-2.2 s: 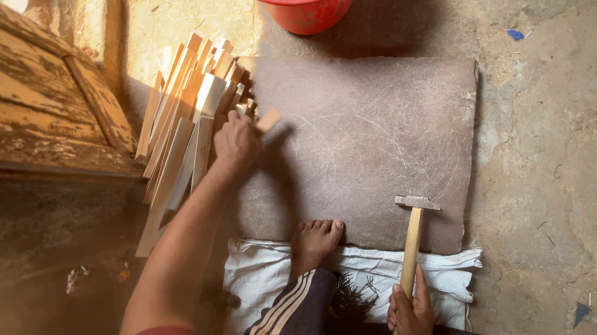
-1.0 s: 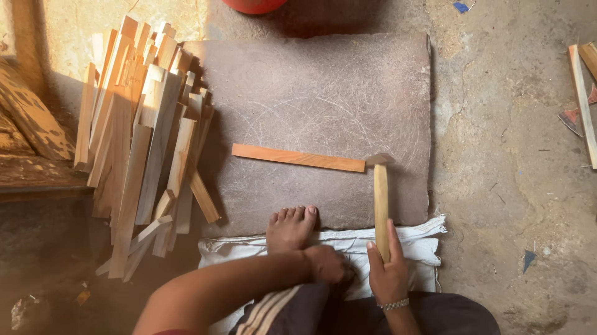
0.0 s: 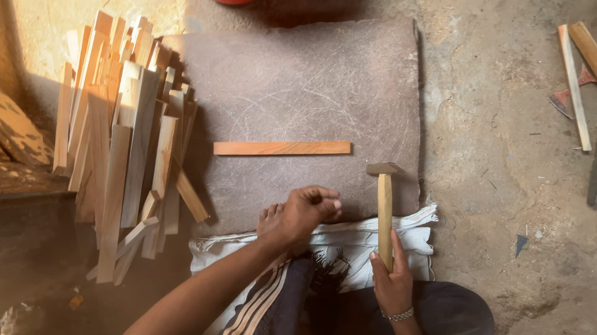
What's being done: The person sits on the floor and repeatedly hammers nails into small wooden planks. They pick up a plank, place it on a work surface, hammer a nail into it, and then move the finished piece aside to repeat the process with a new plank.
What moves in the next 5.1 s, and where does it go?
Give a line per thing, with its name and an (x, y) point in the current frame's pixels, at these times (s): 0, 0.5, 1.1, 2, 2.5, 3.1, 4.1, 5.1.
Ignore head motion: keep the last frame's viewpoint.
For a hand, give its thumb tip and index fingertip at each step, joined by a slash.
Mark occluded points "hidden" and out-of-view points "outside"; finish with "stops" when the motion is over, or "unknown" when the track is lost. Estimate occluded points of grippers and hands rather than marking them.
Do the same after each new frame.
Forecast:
wooden-handled hammer: (385, 219) (382, 217) (382, 218) (413, 185) (392, 217) (381, 207) (359, 205) (370, 212)
orange wooden plank: (282, 148) (277, 153) (279, 150) (277, 150) (281, 150) (303, 126) (289, 165) (289, 165)
small dark nail: (336, 201) (344, 148) (346, 144) hidden hidden hidden (223, 167) (223, 167)
left hand: (335, 205)/(339, 201) (341, 147)/(345, 145) (342, 143)/(345, 142) (340, 154)/(336, 115) (339, 153)/(348, 127) (245, 113)/(228, 97) (323, 279)/(318, 280) (326, 166)/(330, 165)
right hand: (372, 254)/(393, 232) (370, 254)/(390, 231) (370, 253)/(391, 231) (392, 243)/(417, 221) (378, 254)/(401, 231) (369, 233)/(387, 215) (356, 238)/(372, 212) (359, 249)/(377, 226)

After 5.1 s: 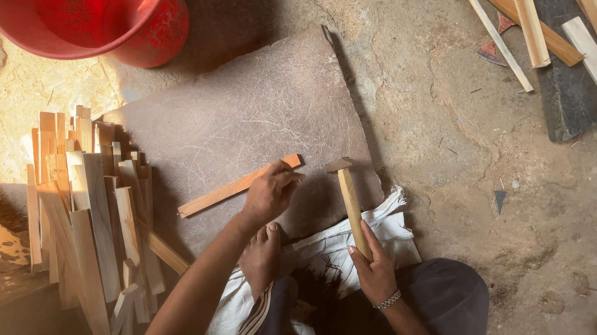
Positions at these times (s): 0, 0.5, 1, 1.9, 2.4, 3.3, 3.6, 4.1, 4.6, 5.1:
wooden-handled hammer: (354, 209) (352, 208) (351, 207) (324, 192) (356, 224) (358, 210) (362, 211) (358, 214) (368, 215) (351, 213)
orange wooden plank: (240, 185) (238, 181) (236, 182) (240, 182) (227, 194) (490, 85) stops
yellow-brown wooden plank: hidden hidden hidden hidden hidden hidden (122, 229) (188, 237) (280, 185) (251, 194)
small dark nail: (302, 177) (295, 156) (295, 155) hidden hidden hidden hidden hidden hidden hidden
left hand: (297, 178)/(300, 176) (292, 156)/(293, 152) (294, 156)/(296, 154) (289, 165)/(275, 131) (243, 191)/(243, 177) (198, 225)/(189, 215) (172, 241)/(150, 239) (208, 237)/(204, 219) (251, 210)/(259, 187) (312, 278)/(322, 269)
right hand: (351, 249)/(365, 221) (348, 247)/(362, 220) (349, 245)/(362, 218) (331, 232)/(341, 209) (349, 264)/(363, 239) (351, 251)/(364, 230) (352, 249)/(367, 222) (350, 247)/(366, 221) (359, 250)/(375, 224) (347, 250)/(364, 220)

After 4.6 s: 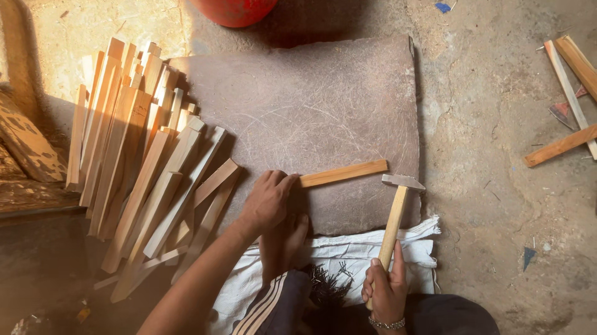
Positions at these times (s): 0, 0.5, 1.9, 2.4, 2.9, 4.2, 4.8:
wooden-handled hammer: (392, 230) (378, 224) (382, 227) (378, 224) (379, 224) (364, 213) (384, 222)
yellow-brown wooden plank: (322, 178) (294, 179) (294, 179) (287, 176) (287, 175) (285, 176) (289, 170)
small dark nail: hidden hidden (339, 231) (343, 170) (342, 166) hidden hidden
left hand: (282, 194)/(294, 174) (321, 276)/(332, 269) (335, 237)/(338, 234) (339, 173)/(343, 171) (340, 165)/(340, 165) (343, 172)/(339, 141) (335, 175)/(342, 144)
right hand: (376, 262)/(395, 241) (365, 258)/(389, 234) (369, 264)/(387, 239) (365, 260)/(384, 237) (366, 261)/(385, 237) (358, 251)/(375, 226) (372, 268)/(393, 246)

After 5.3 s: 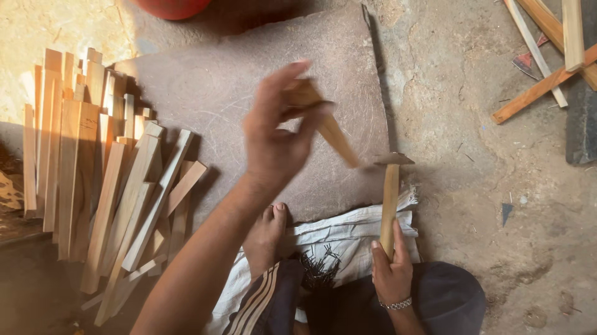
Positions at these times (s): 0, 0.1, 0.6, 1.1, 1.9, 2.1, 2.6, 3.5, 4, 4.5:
wooden-handled hammer: (389, 211) (389, 211) (378, 180) (360, 190) (363, 199) (361, 198) (358, 198) (358, 196) (351, 179) (363, 193)
yellow-brown wooden plank: (322, 121) (315, 125) (274, 159) (274, 159) (274, 159) (274, 159) (267, 155) (260, 154) (257, 155) (257, 150)
small dark nail: hidden hidden hidden hidden hidden (326, 253) (321, 140) (320, 135) hidden hidden
left hand: (322, 113)/(301, 80) (265, 113)/(243, 95) (278, 199)/(247, 176) (325, 277)/(328, 275) (323, 277)/(319, 266) (327, 253)/(323, 249) (320, 139)/(323, 139) (320, 138)/(322, 134) (322, 141)/(312, 105) (306, 140)/(306, 104)
right hand: (373, 244)/(393, 222) (373, 243)/(394, 221) (370, 215)/(388, 189) (358, 228)/(373, 200) (357, 238)/(374, 213) (355, 234)/(371, 208) (352, 234)/(369, 208) (352, 233)/(370, 206) (350, 219)/(364, 194) (356, 236)/(377, 212)

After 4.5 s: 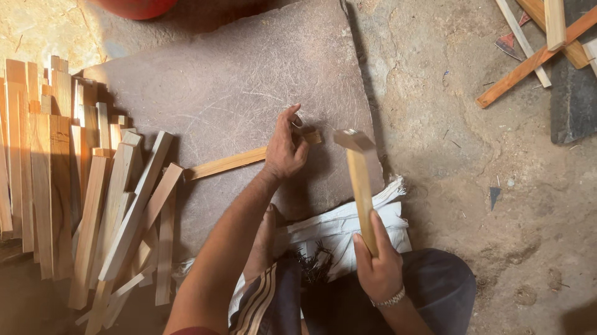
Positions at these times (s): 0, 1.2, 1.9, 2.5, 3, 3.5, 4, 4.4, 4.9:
wooden-handled hammer: (362, 195) (367, 206) (369, 206) (377, 207) (369, 186) (359, 189) (375, 208) (372, 208) (367, 191)
yellow-brown wooden plank: (253, 155) outside outside outside outside hidden hidden hidden hidden
reddish-brown wooden plank: hidden hidden (178, 156) (269, 160) (249, 162) (249, 162) (252, 157) stops
small dark nail: hidden hidden hidden hidden hidden (333, 242) (318, 136) stops
left hand: (302, 143)/(299, 106) (248, 171)/(239, 152) (191, 148)/(211, 141) (301, 155)/(305, 149) (330, 280)/(337, 276) (332, 254)/(329, 251) (314, 134)/(315, 131) (314, 134)/(314, 133) (317, 142)/(314, 128)
right hand: (357, 239)/(377, 214) (362, 241)/(364, 222) (368, 236)/(364, 216) (367, 242)/(387, 218) (360, 225)/(383, 198) (352, 227)/(373, 198) (364, 244)/(384, 219) (362, 245)/(382, 219) (364, 240)/(381, 211)

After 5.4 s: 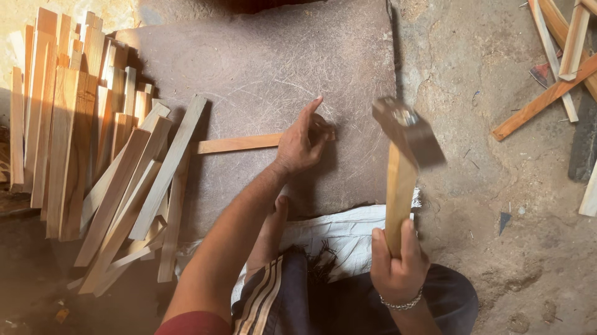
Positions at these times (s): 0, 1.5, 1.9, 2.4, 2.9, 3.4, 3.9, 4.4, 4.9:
wooden-handled hammer: (400, 186) (351, 190) (356, 199) (368, 204) (362, 202) (363, 202) (367, 193) (383, 205) (368, 210)
reddish-brown wooden plank: (265, 140) (261, 165) (261, 165) (261, 165) (252, 160) (251, 161) (250, 161) (257, 162) (256, 162)
small dark nail: hidden hidden hidden (327, 243) (315, 140) (315, 140) hidden hidden hidden
left hand: (326, 133)/(320, 98) (306, 242)/(304, 229) (323, 268)/(319, 267) (325, 241)/(334, 242) (314, 141)/(317, 140) (310, 135)/(314, 138) (317, 145)/(311, 114) (303, 143)/(295, 104) (282, 167)/(276, 143)
right hand: (376, 235)/(384, 225) (345, 228)/(362, 204) (347, 234)/(368, 208) (358, 242)/(378, 217) (352, 238)/(372, 213) (354, 238)/(373, 214) (359, 238)/(378, 213) (358, 241)/(385, 231) (357, 248)/(373, 223)

